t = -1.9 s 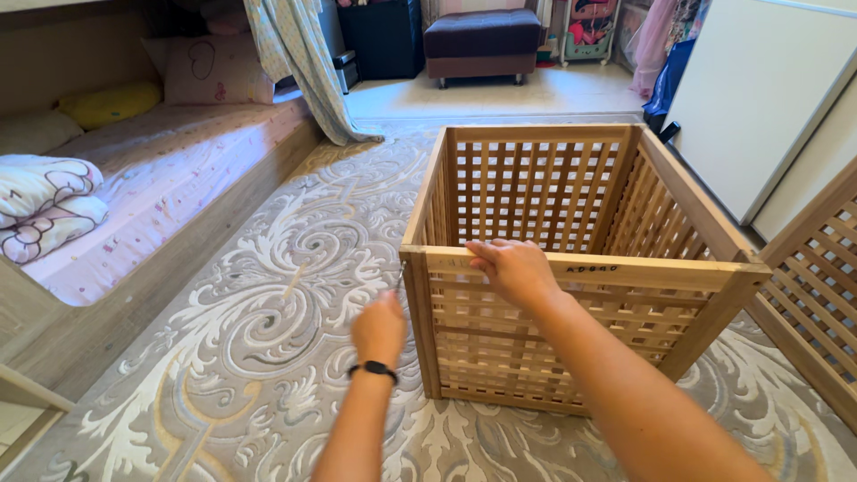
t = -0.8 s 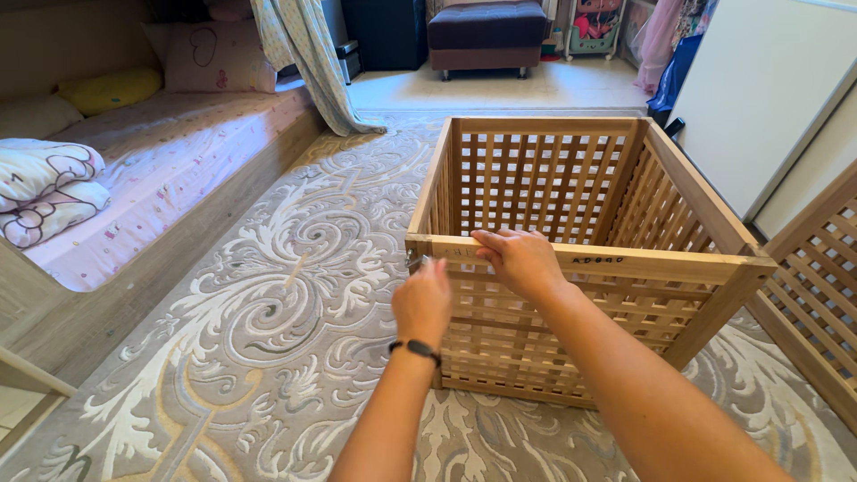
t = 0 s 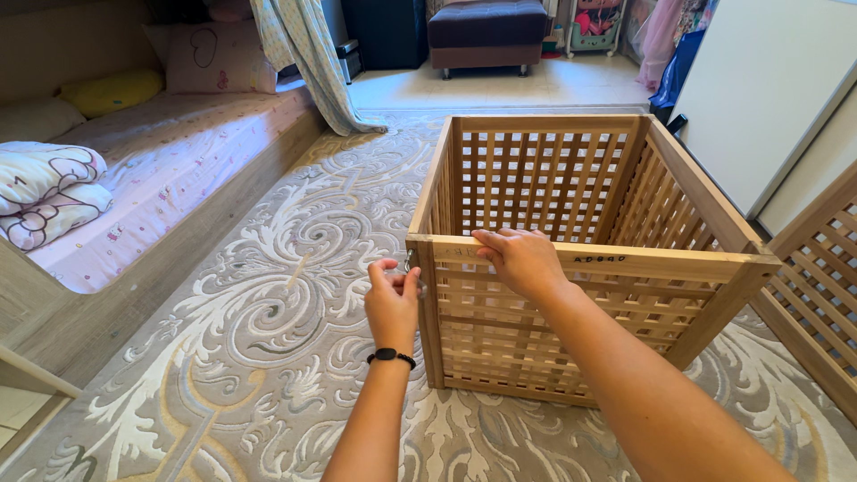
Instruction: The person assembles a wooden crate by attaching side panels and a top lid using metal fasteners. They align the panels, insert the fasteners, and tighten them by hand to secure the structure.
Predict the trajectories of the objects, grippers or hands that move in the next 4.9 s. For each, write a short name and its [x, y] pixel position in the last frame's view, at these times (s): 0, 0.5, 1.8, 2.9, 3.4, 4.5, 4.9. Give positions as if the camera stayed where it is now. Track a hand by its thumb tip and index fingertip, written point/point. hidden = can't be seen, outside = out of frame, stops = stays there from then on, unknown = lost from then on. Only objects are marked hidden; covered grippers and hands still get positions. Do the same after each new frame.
silver screw: [408, 256] hidden [404, 258] hidden hidden [667, 368] [706, 445]
left hand: [415, 269]/[400, 267] [395, 254]/[390, 261] [401, 255]/[385, 245] [398, 247]/[402, 268] [399, 268]/[401, 289] [595, 267]/[594, 287] [706, 272]/[695, 281]
right hand: [477, 251]/[475, 234] [477, 251]/[474, 235] [477, 252]/[475, 236] [476, 251]/[474, 235] [477, 249]/[474, 233] [671, 379]/[672, 371] outside

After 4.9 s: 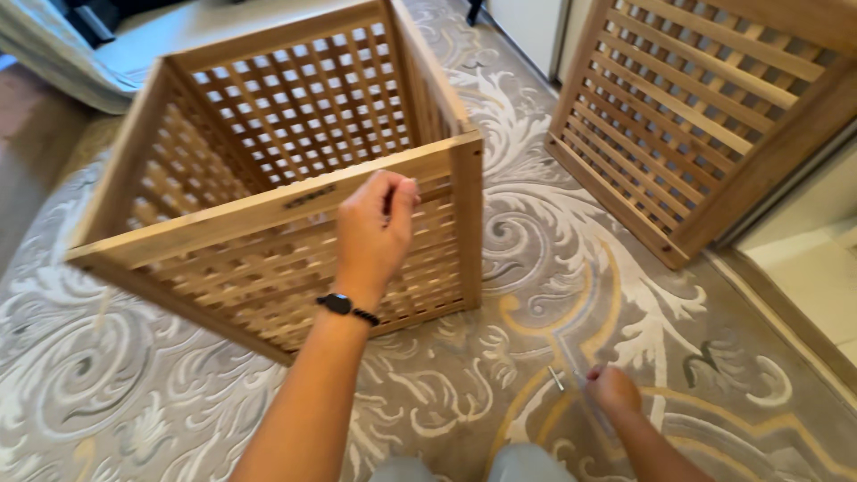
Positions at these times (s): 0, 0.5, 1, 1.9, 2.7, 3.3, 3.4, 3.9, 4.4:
wooden lattice crate: [295, 187] [295, 187] [295, 187] [304, 189] [284, 235] [246, 230] [250, 230] [277, 207] [270, 199]
metal hex key: hidden [452, 174] [519, 108] [489, 119] hidden hidden hidden [458, 140] [392, 180]
silver screw: [507, 327] [565, 378] [565, 378] hidden hidden hidden hidden hidden hidden
left hand: [409, 181]/[410, 192] [471, 156]/[472, 150] [291, 168]/[249, 148] [133, 232]/[94, 255] [56, 228]/[7, 251] [219, 246]/[127, 281] [222, 250]/[129, 279] [184, 232]/[122, 208] [120, 188]/[116, 174]
right hand: [587, 382]/[588, 379] [513, 234]/[502, 212] [508, 125]/[502, 135] [464, 134]/[484, 131] [407, 203]/[443, 207] [403, 130]/[432, 109] [402, 130]/[425, 115] [403, 166]/[449, 156] [322, 208]/[379, 203]

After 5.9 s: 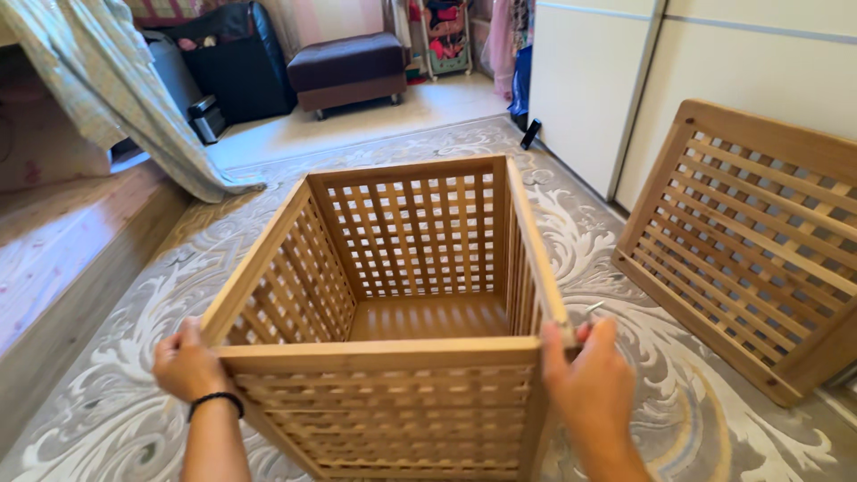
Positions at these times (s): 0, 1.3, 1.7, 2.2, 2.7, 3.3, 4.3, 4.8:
wooden lattice crate: [395, 321] [390, 311] [399, 300] [392, 299] [407, 302] [414, 319] [399, 321] [399, 321]
metal hex key: [593, 309] [542, 239] [503, 268] [598, 173] [605, 203] [631, 272] [563, 296] [560, 300]
left hand: [189, 324]/[191, 335] [356, 334]/[290, 345] [304, 317]/[274, 293] [362, 379]/[294, 362] [312, 399]/[267, 357] [227, 340]/[213, 324] [546, 307]/[563, 263] [547, 306]/[565, 263]
right hand: [550, 327]/[584, 338] [510, 265]/[542, 255] [465, 295]/[507, 284] [555, 187]/[583, 186] [561, 217]/[587, 215] [589, 281]/[603, 289] [580, 296]/[578, 299] [569, 297]/[568, 311]

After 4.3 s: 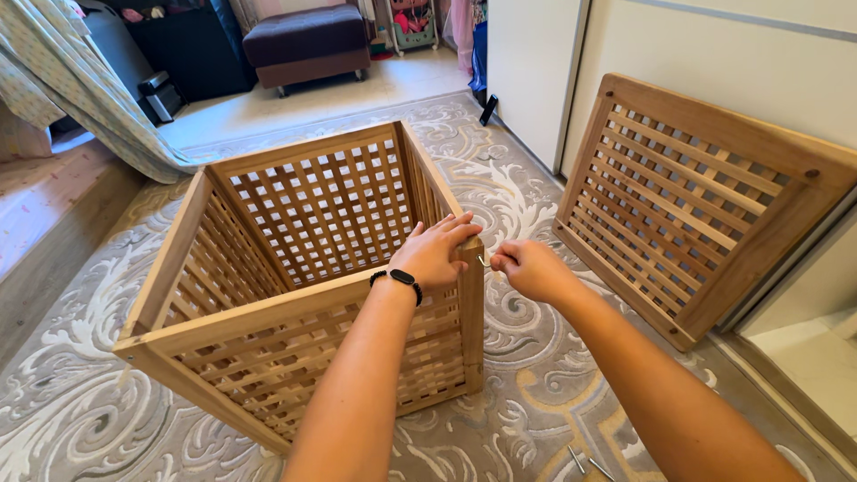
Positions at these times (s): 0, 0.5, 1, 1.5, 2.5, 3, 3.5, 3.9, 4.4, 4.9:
metal hex key: [485, 261] [485, 266] [489, 264] [489, 262] [489, 262] [481, 275] [488, 276] [493, 276] [483, 273] [497, 261]
left hand: [462, 271]/[478, 229] [463, 270]/[480, 229] [462, 269]/[479, 229] [463, 269]/[481, 227] [466, 253]/[482, 231] stops
right hand: [499, 261]/[498, 264] [492, 263]/[492, 276] [495, 258]/[495, 272] [492, 256]/[513, 279] [507, 246]/[498, 263] [463, 290]/[461, 316] [504, 245]/[491, 262] [497, 298]/[494, 306] [464, 283]/[470, 293] [515, 255]/[514, 265]

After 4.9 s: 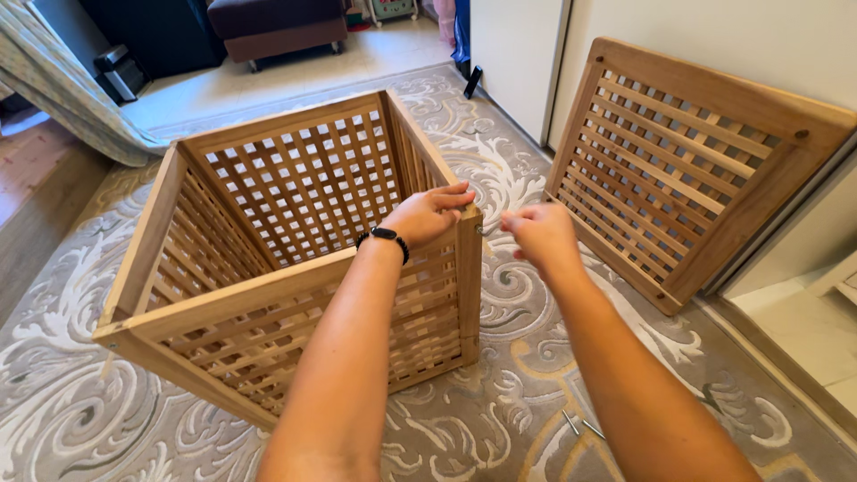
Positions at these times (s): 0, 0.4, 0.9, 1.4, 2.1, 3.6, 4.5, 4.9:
metal hex key: [490, 228] [482, 252] [484, 242] [487, 233] hidden [492, 248] [493, 240] [501, 249]
right hand: [509, 220]/[508, 231] [464, 266]/[472, 275] [466, 239]/[465, 243] [508, 225]/[498, 230] [479, 230]/[481, 235] [492, 266]/[501, 278] [507, 231]/[512, 241] [507, 262]/[516, 271]

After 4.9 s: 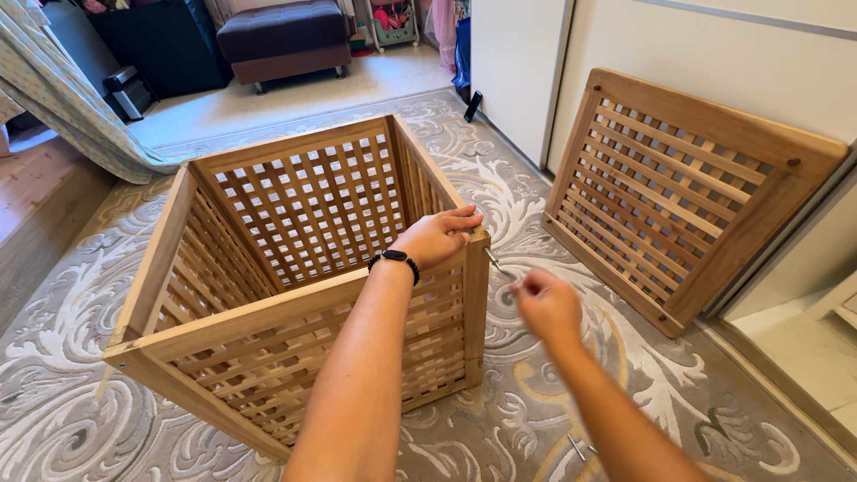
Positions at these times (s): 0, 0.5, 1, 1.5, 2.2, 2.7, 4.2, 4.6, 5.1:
metal hex key: [505, 272] [492, 271] [504, 265] [518, 250] [553, 313] [656, 383] [580, 385] [348, 379] [175, 383]
silver screw: [490, 257] [490, 257] [490, 257] [491, 254] [503, 300] [571, 356] hidden hidden hidden
left hand: [465, 240]/[481, 220] [466, 240]/[480, 220] [467, 240]/[481, 219] [465, 239]/[480, 219] [472, 236]/[486, 219] [567, 361]/[555, 362] [522, 361]/[518, 352] [331, 358]/[340, 354] [162, 384]/[164, 363]
right hand: [512, 285]/[520, 294] [470, 298]/[468, 294] [522, 262]/[522, 260] [497, 249]/[498, 240] [525, 293]/[516, 306] [623, 354]/[601, 354] [575, 387]/[571, 394] [362, 388]/[352, 388] [180, 389]/[191, 385]

